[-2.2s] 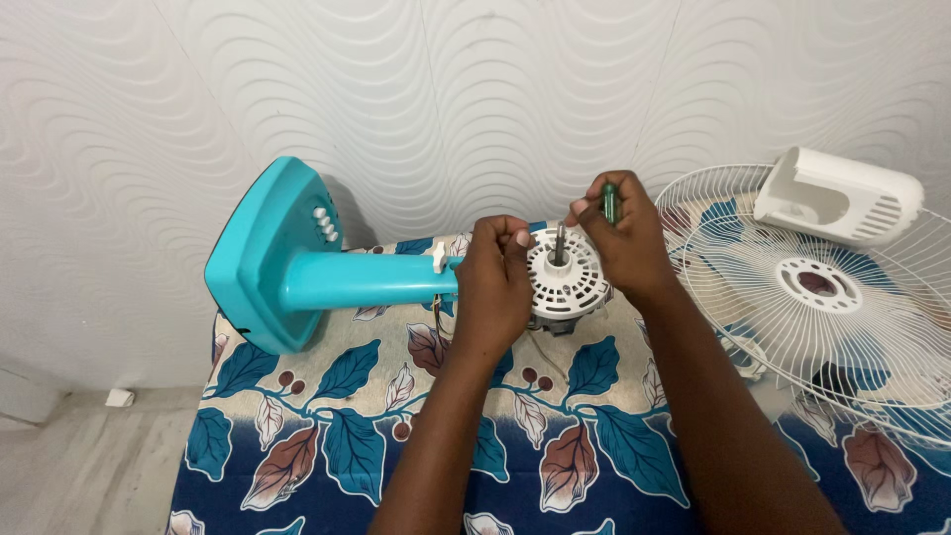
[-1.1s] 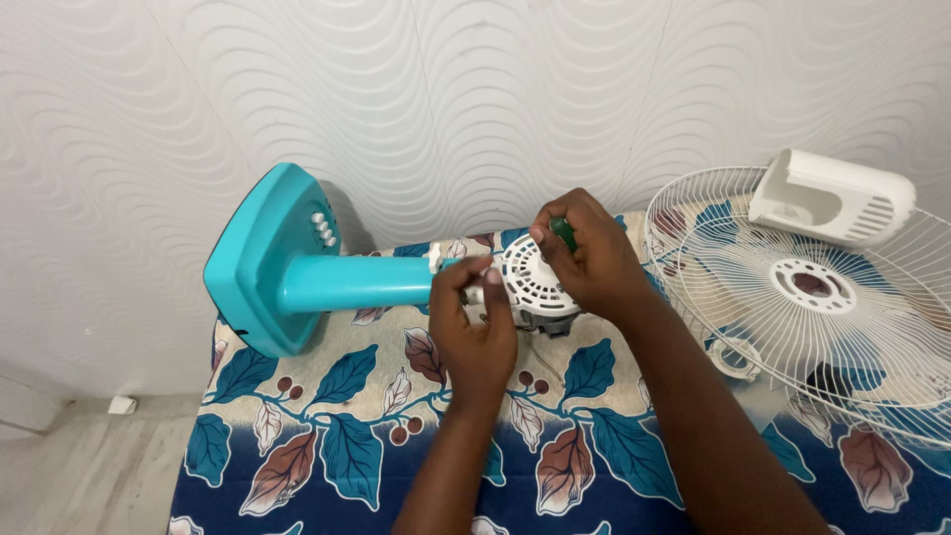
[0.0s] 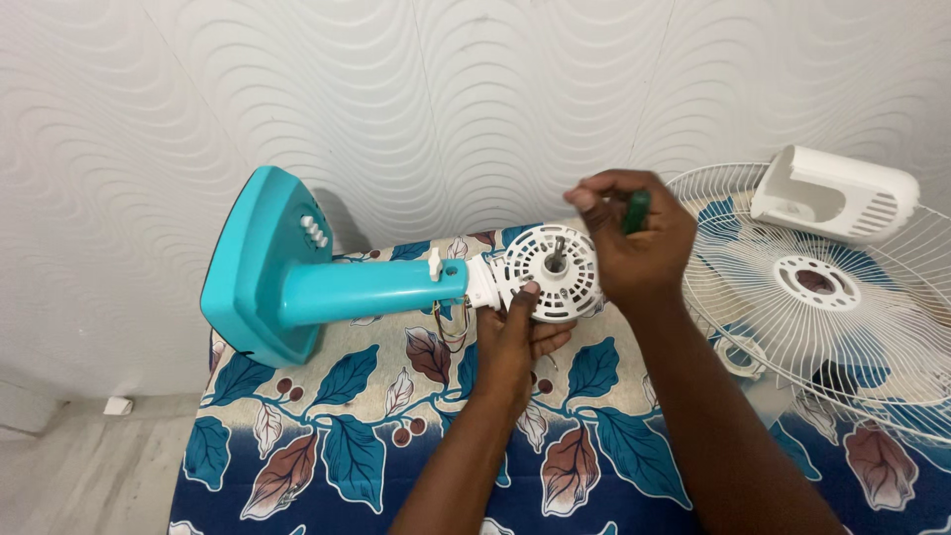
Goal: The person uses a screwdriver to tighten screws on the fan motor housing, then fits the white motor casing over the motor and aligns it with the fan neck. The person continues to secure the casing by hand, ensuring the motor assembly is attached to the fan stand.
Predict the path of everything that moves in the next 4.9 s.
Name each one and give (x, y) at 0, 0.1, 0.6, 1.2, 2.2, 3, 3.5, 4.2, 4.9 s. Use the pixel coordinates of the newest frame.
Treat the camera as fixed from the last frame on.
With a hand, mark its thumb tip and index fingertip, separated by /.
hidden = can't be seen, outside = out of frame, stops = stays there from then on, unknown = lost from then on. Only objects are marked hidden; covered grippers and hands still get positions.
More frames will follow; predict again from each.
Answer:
green-handled screwdriver: (636, 213) (663, 199) (628, 224) (619, 252) (601, 259) (573, 242) (575, 235) (581, 234) (598, 238)
left hand: (529, 286)/(541, 287) (531, 284)/(536, 279) (528, 280)/(531, 271) (534, 284)/(533, 268) (539, 290)/(536, 277) stops
right hand: (579, 196)/(590, 188) (609, 178)/(621, 176) (574, 224)/(582, 217) (596, 247)/(599, 236) (566, 263)/(573, 253) (559, 263)/(573, 252) (551, 262)/(569, 257) (547, 257)/(571, 260) (562, 263)/(566, 255)

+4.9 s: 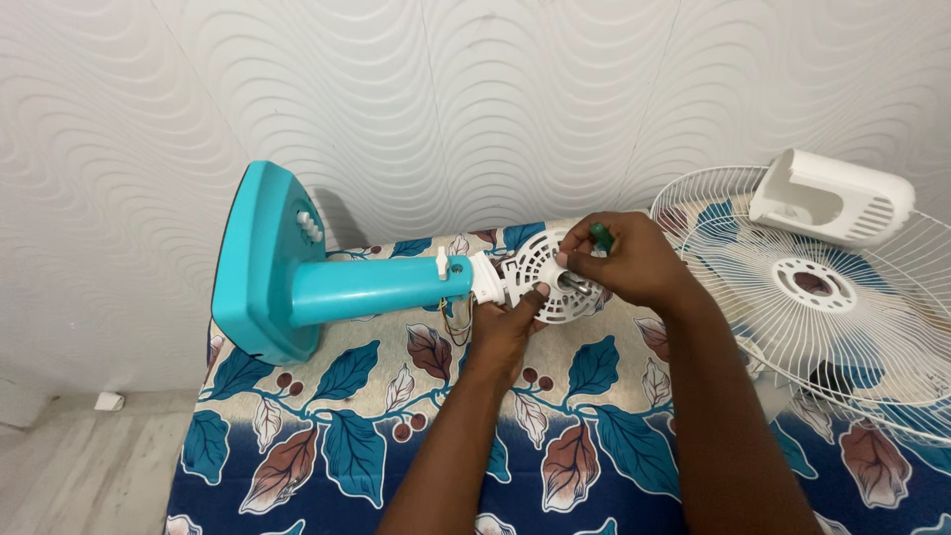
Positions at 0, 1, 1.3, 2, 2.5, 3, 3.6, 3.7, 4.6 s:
green-handled screwdriver: (600, 238) (611, 219) (608, 232) (602, 241) (594, 245) (588, 254) (574, 258) (574, 261) hidden
right hand: (564, 262)/(568, 254) (590, 221)/(598, 218) (583, 241)/(595, 230) (583, 255)/(589, 236) (581, 259)/(582, 236) (568, 270)/(574, 245) (566, 267)/(585, 257) (559, 267)/(593, 270) (566, 243)/(605, 275)

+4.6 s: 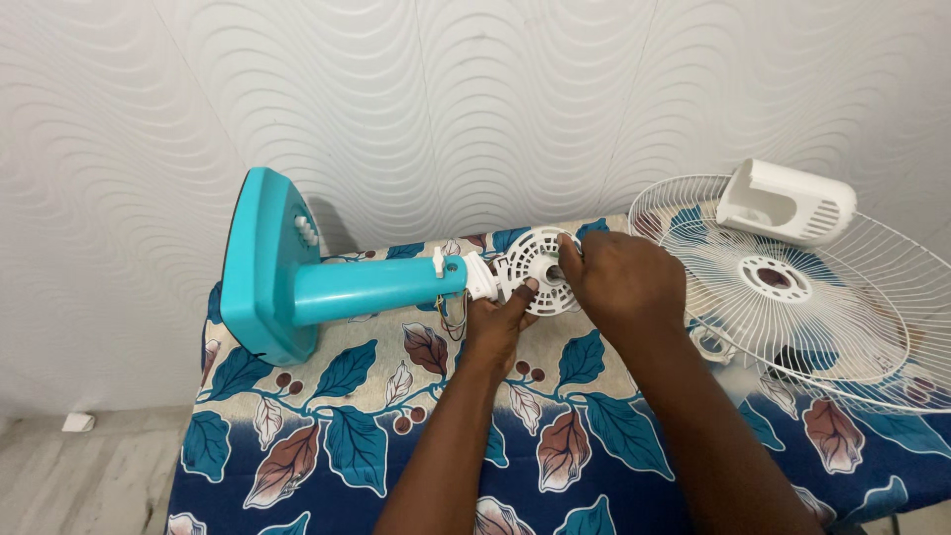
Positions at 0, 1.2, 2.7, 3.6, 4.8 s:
green-handled screwdriver: hidden (578, 258) hidden (585, 240) (600, 262)
right hand: (560, 239)/(596, 268) (566, 262)/(576, 251) (549, 245)/(590, 264) (547, 228)/(561, 227) (571, 254)/(593, 267)

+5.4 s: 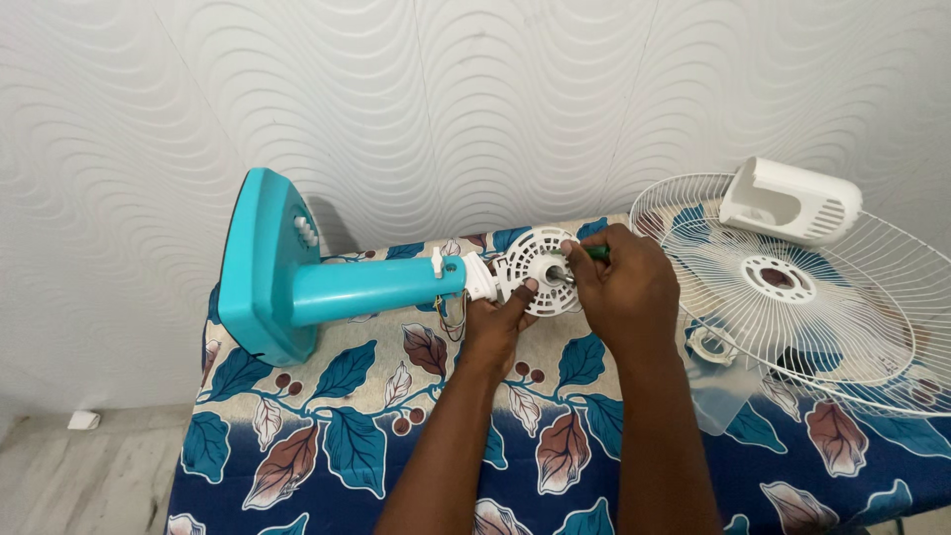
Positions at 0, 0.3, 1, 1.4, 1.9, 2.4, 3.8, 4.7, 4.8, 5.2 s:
green-handled screwdriver: (596, 253) (590, 252) (578, 251) (634, 223) (637, 240) (643, 249) (583, 260) stops
left hand: (532, 284)/(525, 268) (532, 285)/(524, 266) (535, 286)/(526, 267) (510, 283)/(521, 269) (509, 272)/(519, 267) (499, 271)/(507, 270) (464, 387)/(453, 380) (313, 468)/(297, 480) (325, 456)/(306, 466) (492, 351)/(483, 341)
right hand: (565, 249)/(586, 258) (558, 235)/(587, 249) (548, 233)/(571, 249) (603, 193)/(610, 231) (626, 216)/(607, 226) (633, 225)/(616, 230) (556, 249)/(547, 246) stops

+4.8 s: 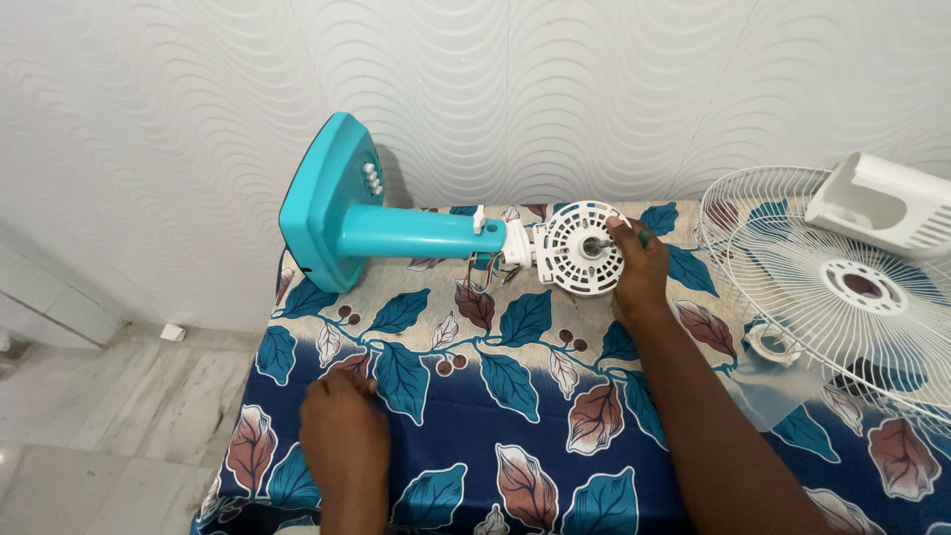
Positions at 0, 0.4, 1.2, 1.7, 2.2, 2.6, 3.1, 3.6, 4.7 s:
left hand: (369, 382)/(353, 387) (536, 309)/(529, 298) (592, 318)/(588, 309) (590, 312)/(584, 307) (578, 286)/(573, 280) (569, 282)/(565, 275) (568, 246)/(563, 243) (570, 246)/(565, 238) (568, 263)/(566, 240)

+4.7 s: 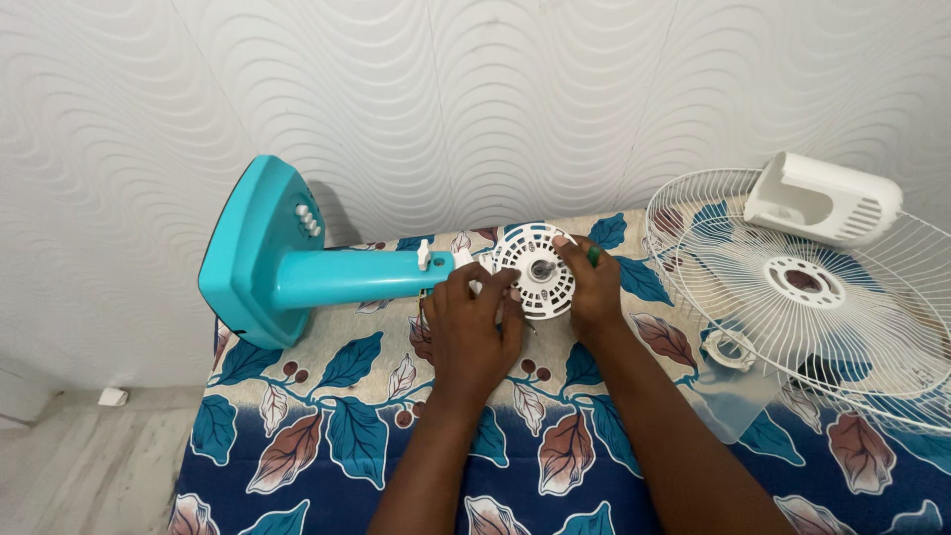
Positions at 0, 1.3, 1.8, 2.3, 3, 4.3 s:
green-handled screwdriver: (593, 257) (594, 254) (592, 253) (590, 254) (593, 249) (554, 289)
left hand: (515, 296)/(511, 273) (501, 303)/(487, 293) (507, 304)/(495, 287) (538, 313)/(536, 298) (529, 265)/(525, 254) (518, 247)/(518, 238)
right hand: (562, 240)/(548, 242) (562, 240)/(548, 242) (561, 240)/(547, 242) (560, 238)/(546, 242) (561, 230)/(553, 231) (523, 266)/(530, 248)

